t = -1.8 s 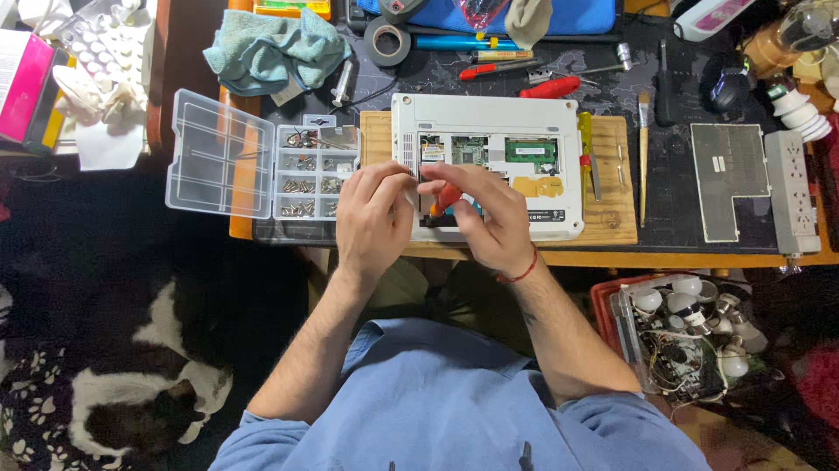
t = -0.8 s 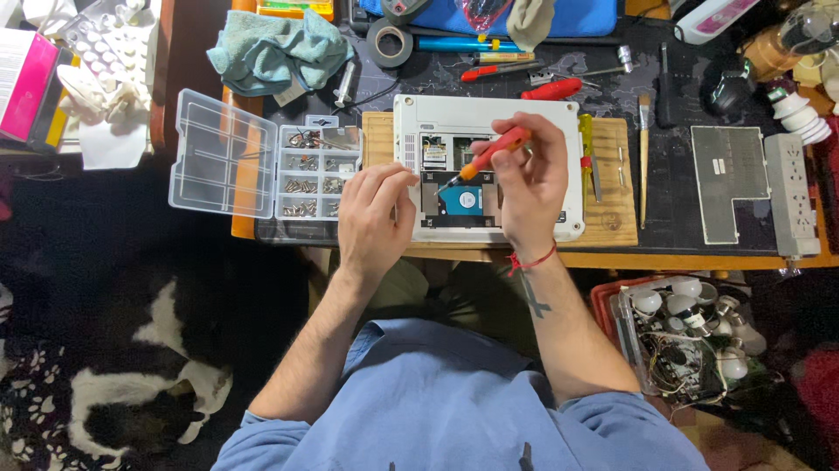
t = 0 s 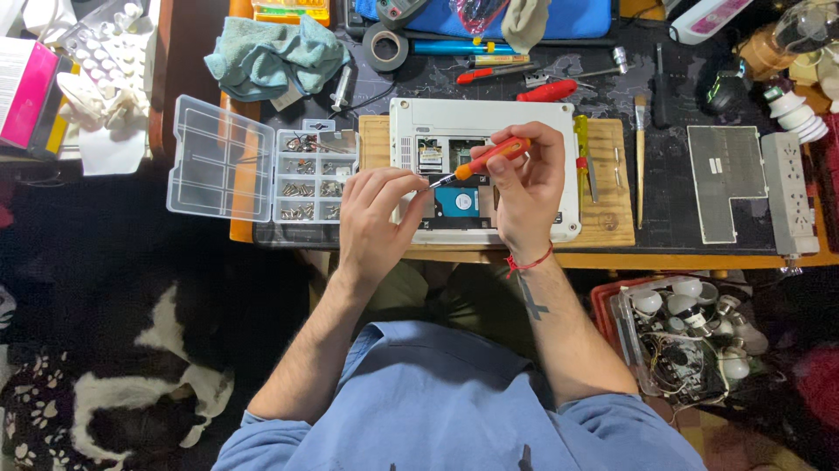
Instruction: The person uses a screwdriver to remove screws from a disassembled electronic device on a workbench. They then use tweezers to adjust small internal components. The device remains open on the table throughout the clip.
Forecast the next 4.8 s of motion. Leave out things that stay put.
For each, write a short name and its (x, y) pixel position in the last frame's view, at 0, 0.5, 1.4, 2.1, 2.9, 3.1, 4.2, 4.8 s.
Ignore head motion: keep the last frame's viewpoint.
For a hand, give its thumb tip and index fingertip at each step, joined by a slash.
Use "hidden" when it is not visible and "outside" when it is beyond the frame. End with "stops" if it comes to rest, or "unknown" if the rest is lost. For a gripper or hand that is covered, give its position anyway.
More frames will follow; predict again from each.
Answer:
red and orange screwdriver: (482, 161) (475, 162) (436, 170) (439, 169) (454, 150) (450, 154) (446, 158) (438, 160)
left hand: (424, 189)/(426, 184) (397, 183)/(397, 181) (331, 158)/(331, 152) (331, 158)/(332, 151) (415, 190)/(418, 186) (407, 190)/(416, 182) stops
right hand: (493, 155)/(521, 128) (482, 165)/(518, 137) (440, 178)/(454, 158) (444, 176)/(458, 152) (456, 158)/(473, 107) (450, 163)/(459, 115) (447, 168)/(451, 123) (429, 168)/(427, 132)

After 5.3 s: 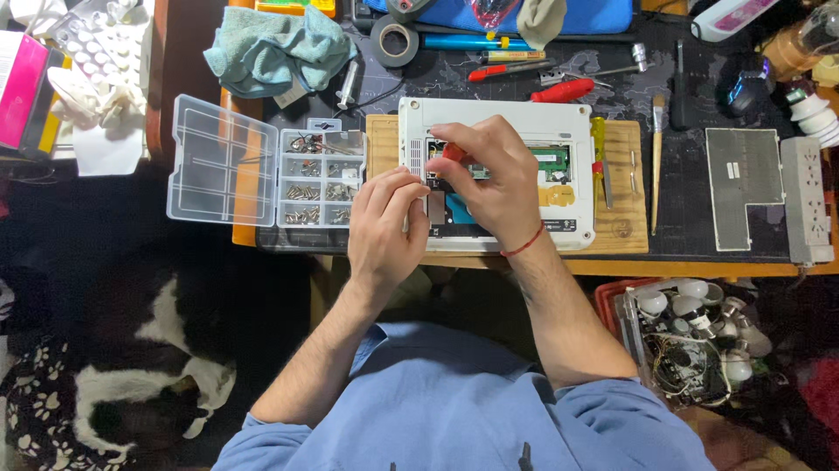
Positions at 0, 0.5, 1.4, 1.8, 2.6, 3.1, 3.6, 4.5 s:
right hand: (429, 159)/(433, 126) (437, 161)/(421, 124) (441, 175)/(441, 146) (442, 172)/(436, 145) (449, 169)/(425, 150) (440, 163)/(430, 143) (445, 164)/(435, 150) (444, 160)/(433, 143)

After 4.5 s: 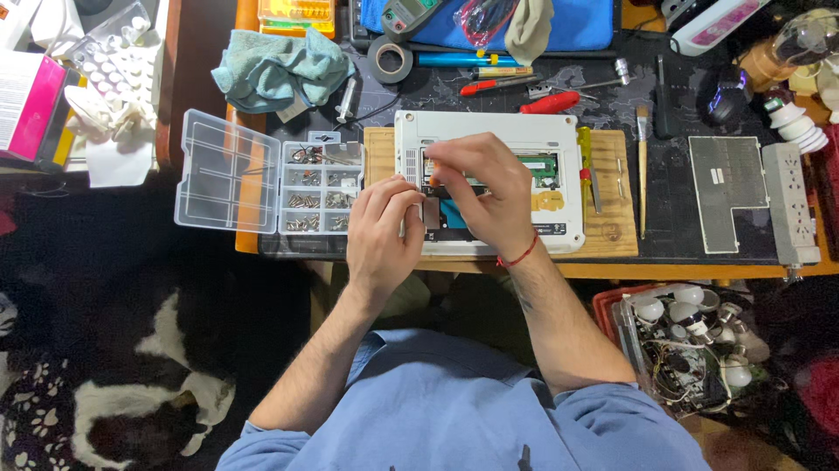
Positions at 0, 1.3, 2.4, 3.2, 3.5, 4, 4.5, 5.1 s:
red and orange screwdriver: (438, 174) (441, 167) (439, 171) (447, 167) stops
right hand: (437, 164)/(426, 148) (430, 171)/(427, 140) (444, 168)/(429, 144) (441, 172)/(432, 137) (440, 179)/(433, 134) (463, 180)/(441, 149) (451, 170)/(449, 139) (444, 176)/(449, 143)

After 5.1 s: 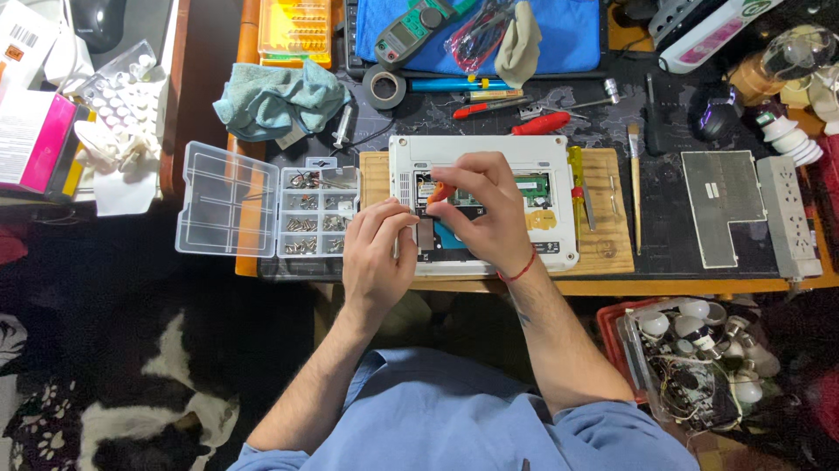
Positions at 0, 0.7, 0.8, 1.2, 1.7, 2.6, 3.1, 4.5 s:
red and orange screwdriver: (440, 192) (436, 193) (437, 190) (446, 186) (453, 184) (460, 188) (428, 203) (430, 189)
left hand: (407, 228)/(418, 221) (407, 227)/(418, 222) (407, 228)/(418, 223) (407, 228)/(418, 222) (414, 228)/(409, 213) (408, 226)/(410, 221) (395, 226)/(397, 220) (338, 207)/(342, 194)
right hand: (434, 202)/(437, 171) (448, 198)/(432, 166) (432, 201)/(430, 165) (444, 193)/(447, 158) (453, 186)/(468, 147) (461, 195)/(484, 156) (426, 218)/(432, 198) (432, 199)/(440, 180)

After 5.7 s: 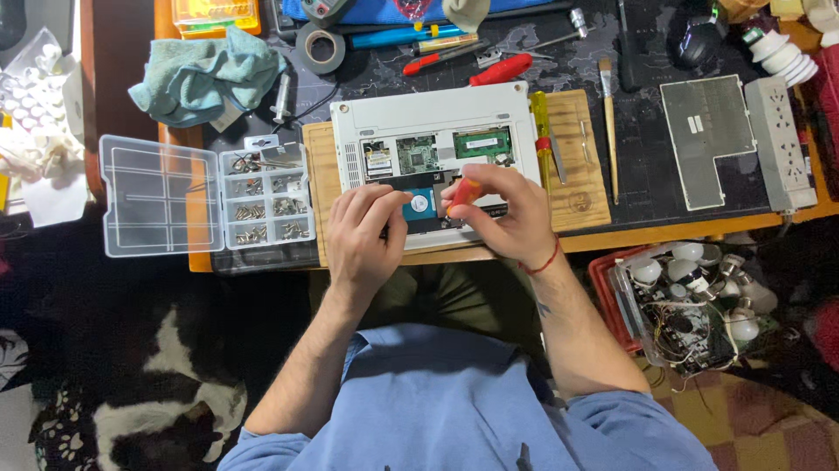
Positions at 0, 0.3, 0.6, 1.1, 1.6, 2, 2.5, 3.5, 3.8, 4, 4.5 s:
red and orange screwdriver: (461, 195) (463, 197) (463, 200) (462, 209) (456, 212) (449, 215) (446, 217) (446, 215) (448, 216) (448, 216) (450, 207)
right hand: (445, 208)/(461, 165) (444, 211)/(460, 174) (443, 214)/(461, 176) (444, 221)/(461, 188) (439, 220)/(441, 197) (435, 224)/(437, 207) (440, 227)/(433, 214) (456, 204)/(433, 205) (448, 213)/(438, 204) (460, 210)/(432, 194) (448, 212)/(440, 188)

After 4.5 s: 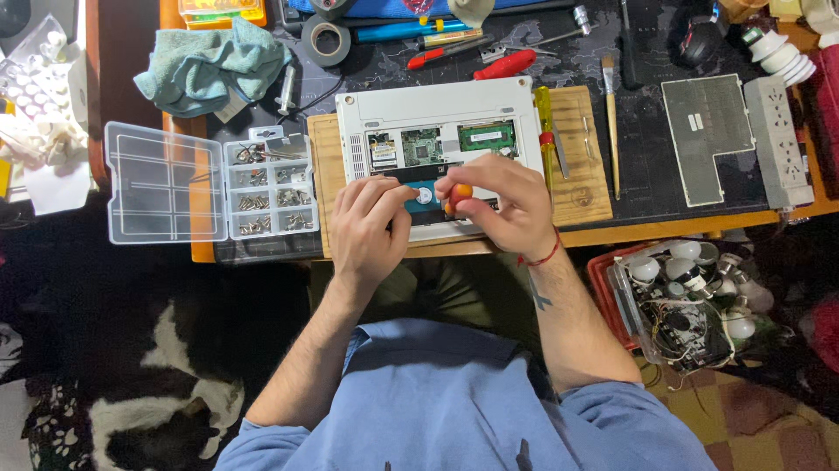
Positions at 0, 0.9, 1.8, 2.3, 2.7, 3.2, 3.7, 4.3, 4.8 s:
red and orange screwdriver: (458, 196) (459, 202) (460, 205) (460, 198) (462, 198) (460, 192) (460, 191) (470, 176) (458, 150)
left hand: (392, 202)/(415, 195) (393, 201)/(414, 196) (393, 202)/(414, 196) (393, 202)/(414, 196) (393, 201)/(414, 196) (394, 201)/(415, 196) (392, 202)/(415, 196) (393, 201)/(416, 195) (403, 195)/(408, 179)
right hand: (454, 202)/(448, 177) (447, 204)/(445, 182) (454, 211)/(453, 185) (448, 207)/(447, 177) (452, 205)/(452, 175) (450, 201)/(447, 172) (454, 196)/(450, 167) (464, 177)/(467, 135) (456, 145)/(472, 109)

